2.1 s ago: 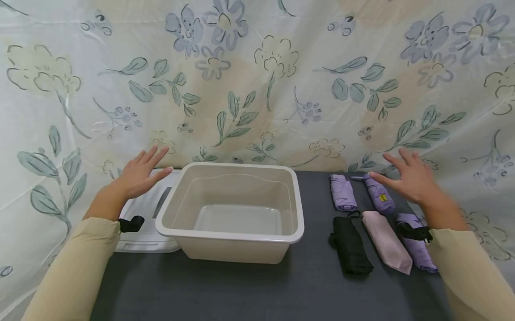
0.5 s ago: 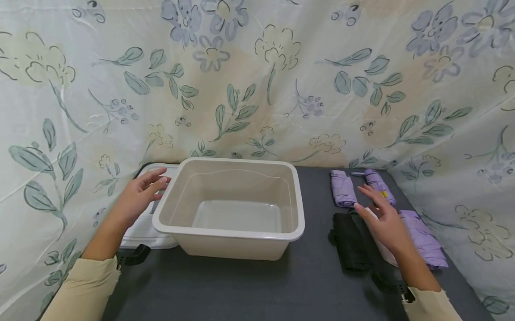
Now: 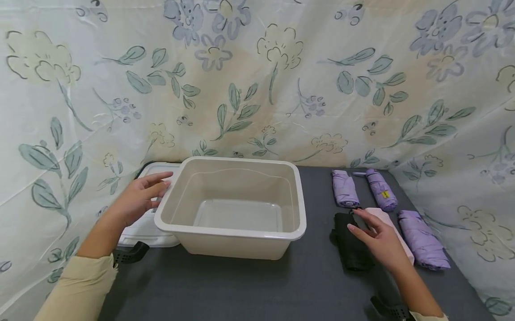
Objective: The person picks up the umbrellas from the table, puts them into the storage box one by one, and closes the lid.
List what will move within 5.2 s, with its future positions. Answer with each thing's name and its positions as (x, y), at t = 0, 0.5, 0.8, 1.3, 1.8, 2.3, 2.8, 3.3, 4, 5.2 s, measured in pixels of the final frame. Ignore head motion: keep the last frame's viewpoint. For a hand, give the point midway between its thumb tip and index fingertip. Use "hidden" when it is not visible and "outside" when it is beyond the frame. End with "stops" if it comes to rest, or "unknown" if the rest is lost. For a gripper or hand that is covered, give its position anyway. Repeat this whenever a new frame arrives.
black folded umbrella: (352, 242) (352, 242) (352, 242) (352, 242) (352, 242) (347, 241) (347, 240) (344, 239) (340, 229) (337, 197)
right hand: (354, 218) (353, 230) (355, 232) (354, 234) (351, 233) (347, 232) (344, 231) (341, 231) (340, 222) (338, 188)

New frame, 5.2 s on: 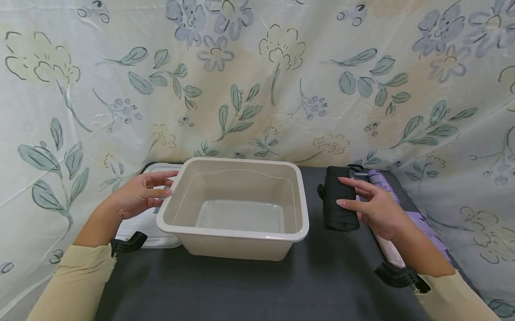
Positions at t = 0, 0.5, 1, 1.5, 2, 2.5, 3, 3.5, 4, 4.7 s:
black folded umbrella: (340, 199) (331, 187) (317, 181) (298, 177) (275, 176) (255, 182) (237, 191) (226, 200) (216, 211) (213, 216)
right hand: (341, 190) (333, 176) (318, 169) (299, 165) (274, 165) (252, 171) (232, 183) (220, 192) (210, 203) (207, 209)

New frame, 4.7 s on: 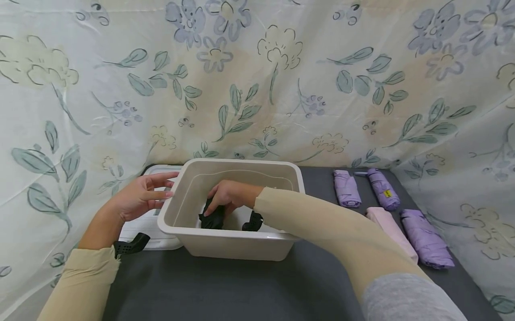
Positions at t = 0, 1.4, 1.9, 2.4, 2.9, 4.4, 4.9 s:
right hand: (207, 208) (207, 212) (204, 211) (202, 210) (205, 205) (311, 174) (359, 189)

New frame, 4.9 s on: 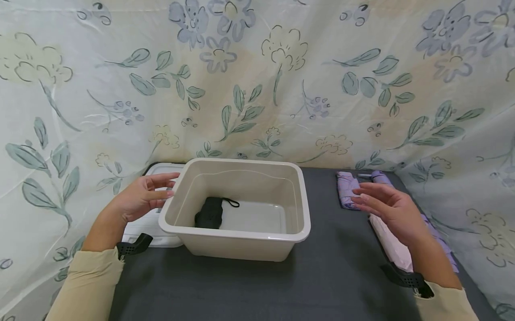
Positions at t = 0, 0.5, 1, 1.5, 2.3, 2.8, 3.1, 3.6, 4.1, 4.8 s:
pink folded umbrella: (394, 242) (394, 242) (394, 242) (394, 242) (392, 243) (392, 244) (391, 242) (388, 241) (387, 242) (383, 238)
right hand: (363, 193) (381, 209) (393, 221) (393, 227) (390, 233) (388, 233) (386, 233) (382, 233) (380, 233) (378, 231)

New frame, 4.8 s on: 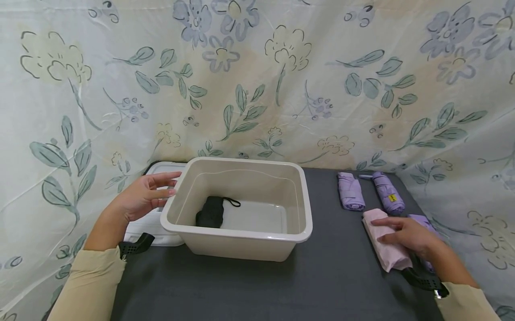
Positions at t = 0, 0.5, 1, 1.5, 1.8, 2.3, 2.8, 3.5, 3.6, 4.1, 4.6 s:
pink folded umbrella: (385, 240) (380, 238) (372, 231) (367, 222) (364, 216) (356, 209) (343, 199) (315, 190) (311, 190) (294, 191) (274, 194)
right hand: (379, 232) (372, 230) (364, 221) (363, 211) (360, 204) (353, 195) (339, 184) (312, 176) (308, 176) (289, 178) (270, 179)

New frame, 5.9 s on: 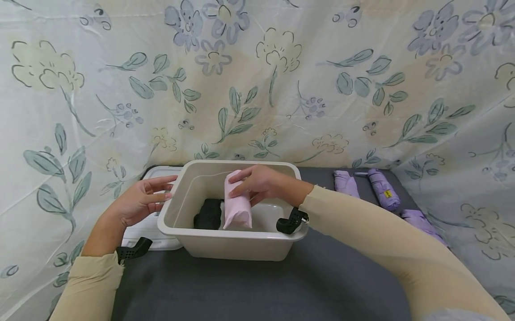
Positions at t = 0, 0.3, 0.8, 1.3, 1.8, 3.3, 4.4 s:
pink folded umbrella: (237, 200) (233, 202) (225, 209) (220, 214) (218, 216) (227, 215) (227, 215)
right hand: (230, 190) (224, 194) (218, 199) (213, 207) (211, 208) (220, 198) (270, 171)

